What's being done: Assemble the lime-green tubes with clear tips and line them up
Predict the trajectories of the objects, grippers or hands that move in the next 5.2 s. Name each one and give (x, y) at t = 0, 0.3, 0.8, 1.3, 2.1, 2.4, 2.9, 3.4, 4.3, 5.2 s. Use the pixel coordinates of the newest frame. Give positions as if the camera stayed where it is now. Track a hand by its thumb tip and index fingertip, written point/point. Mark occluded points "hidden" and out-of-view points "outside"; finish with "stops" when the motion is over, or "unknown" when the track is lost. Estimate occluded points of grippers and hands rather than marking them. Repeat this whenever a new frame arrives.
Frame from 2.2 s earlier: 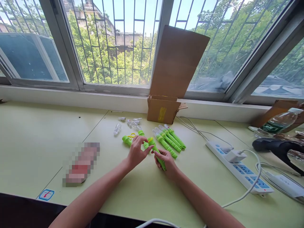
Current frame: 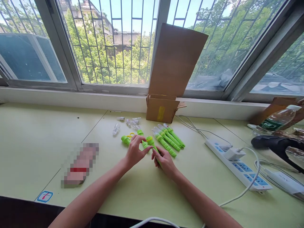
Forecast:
right hand: (153, 150)/(153, 156) (152, 152)/(152, 148) (152, 152)/(153, 156) stops

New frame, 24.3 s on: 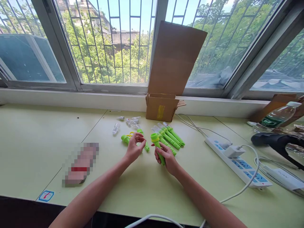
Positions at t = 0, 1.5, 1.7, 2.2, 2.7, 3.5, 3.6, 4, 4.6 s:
left hand: (147, 141)/(143, 138) (147, 140)/(142, 137) (147, 140)/(142, 137) (148, 141)/(144, 138) (147, 140)/(147, 140) (147, 146)/(147, 131) (147, 146)/(147, 131) (146, 146)/(146, 132) (147, 148)/(146, 134)

